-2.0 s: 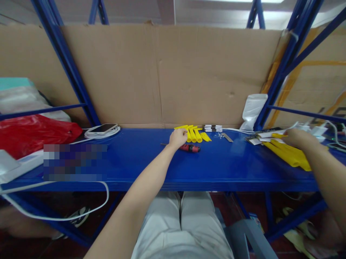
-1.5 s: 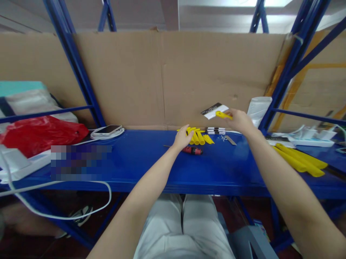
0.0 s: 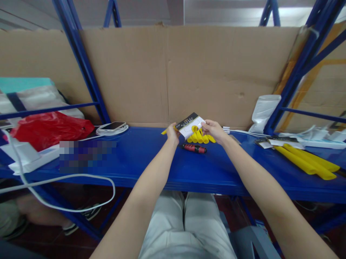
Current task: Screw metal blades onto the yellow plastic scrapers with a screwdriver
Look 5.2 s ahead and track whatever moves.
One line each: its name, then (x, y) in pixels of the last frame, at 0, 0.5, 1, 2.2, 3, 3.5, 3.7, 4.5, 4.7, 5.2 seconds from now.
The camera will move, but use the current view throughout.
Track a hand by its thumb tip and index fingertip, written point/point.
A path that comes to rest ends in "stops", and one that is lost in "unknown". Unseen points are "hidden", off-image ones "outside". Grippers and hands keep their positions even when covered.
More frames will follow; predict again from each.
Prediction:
yellow plastic scraper: (177, 132) (181, 134) (184, 137) (184, 139) stops
black and white packaging card: (190, 125) (220, 120) (218, 125) stops
red and black screwdriver: (194, 149) (194, 149) (194, 149) (196, 142) (219, 120) (222, 122) stops
left hand: (174, 123)/(177, 122) (177, 127)/(168, 125) (182, 127)/(178, 125) (190, 129)/(189, 129) (189, 132)/(187, 131) stops
right hand: (197, 123)/(203, 128) (229, 121)/(230, 120) (224, 124)/(226, 121) (200, 143)/(205, 142) (228, 109)/(232, 115) (232, 111)/(234, 118) (230, 116)/(233, 120) (229, 118)/(231, 121) stops

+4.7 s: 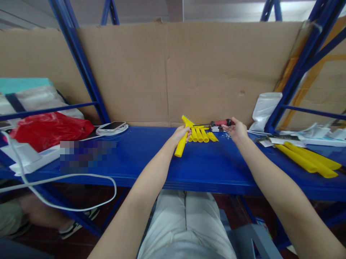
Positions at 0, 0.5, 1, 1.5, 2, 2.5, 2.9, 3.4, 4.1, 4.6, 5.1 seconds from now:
red and black screwdriver: (221, 123) (221, 123) (220, 120) (217, 121) (219, 118) (212, 123) (212, 123) (215, 122) stops
left hand: (191, 132)/(188, 131) (190, 132)/(188, 131) (191, 132)/(190, 130) (189, 131)/(188, 127) (191, 125)/(190, 122) (186, 129)/(183, 126) (186, 132)/(185, 128) stops
right hand: (230, 118)/(232, 120) (230, 118)/(232, 119) (231, 113)/(232, 115) (225, 111)/(227, 117) (230, 108)/(231, 116) (220, 113)/(223, 120) (220, 112)/(223, 119) (222, 112)/(225, 119) stops

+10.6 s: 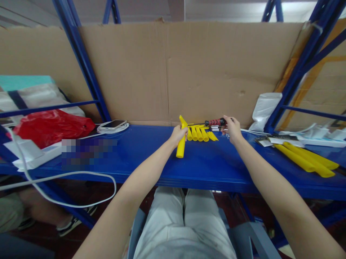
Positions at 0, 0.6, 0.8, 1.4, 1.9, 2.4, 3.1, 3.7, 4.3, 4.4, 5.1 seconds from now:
yellow plastic scraper: (182, 140) (182, 139) (182, 140) (183, 140) (184, 140) (187, 143) (188, 144) (190, 145) (185, 142) stops
red and black screwdriver: (215, 122) (216, 122) (215, 123) (219, 128) (198, 138) (198, 142) stops
left hand: (188, 132)/(186, 129) (188, 132)/(186, 128) (188, 132)/(187, 128) (190, 132)/(188, 129) (190, 132)/(189, 129) (195, 136)/(196, 134) (197, 138)/(198, 136) (197, 137)/(197, 135) (191, 135)/(191, 133) (192, 135)/(191, 133) (197, 132)/(196, 134)
right hand: (222, 113)/(224, 120) (222, 113)/(225, 120) (222, 112)/(225, 120) (228, 116)/(229, 121) (201, 132)/(206, 135) (200, 131)/(200, 130) (203, 131)/(203, 132) (204, 131)/(203, 132) (231, 135)/(230, 137) (230, 136)/(229, 137) (213, 123)/(213, 123)

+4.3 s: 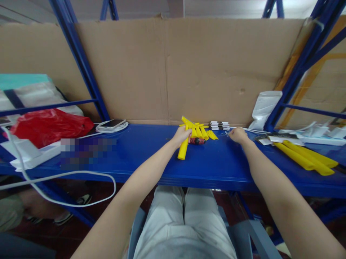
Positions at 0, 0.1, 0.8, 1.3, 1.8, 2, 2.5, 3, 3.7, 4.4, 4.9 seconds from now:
red and black screwdriver: (196, 141) (196, 141) (196, 141) (196, 141) (196, 141) (196, 141) (196, 141) (196, 141) (196, 141) (200, 130) (221, 118)
metal scraper blade: hidden hidden (194, 120) (197, 121) (198, 123) (197, 123) (212, 127) (232, 131) hidden hidden hidden
left hand: (191, 134)/(191, 132) (191, 134)/(191, 132) (197, 130)/(195, 133) (199, 131)/(197, 133) (200, 132)/(198, 133) (200, 132)/(199, 132) (193, 126)/(194, 126) (191, 129)/(192, 127) (191, 131)/(192, 127) (183, 124)/(178, 122) (190, 129)/(184, 125)
right hand: (231, 133)/(230, 136) (230, 134)/(228, 135) (213, 122)/(213, 122) (206, 124)/(202, 125) (205, 128)/(201, 125) (205, 128)/(200, 124) (214, 125)/(208, 122) (232, 126)/(228, 122) (205, 129)/(206, 130) (203, 122)/(206, 126) (235, 106)/(235, 115)

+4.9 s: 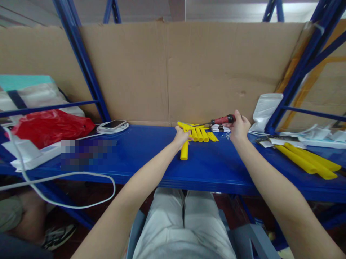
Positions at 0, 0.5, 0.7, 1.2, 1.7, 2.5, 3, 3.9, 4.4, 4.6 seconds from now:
red and black screwdriver: (222, 120) (220, 121) (219, 121) (219, 121) (216, 118) (213, 122) stops
right hand: (235, 108)/(236, 117) (232, 109)/(233, 117) (231, 108)/(232, 117) (230, 109)/(231, 117) (226, 109)/(226, 113) (221, 112)/(224, 120) (220, 112)/(223, 118) (223, 111)/(225, 119) stops

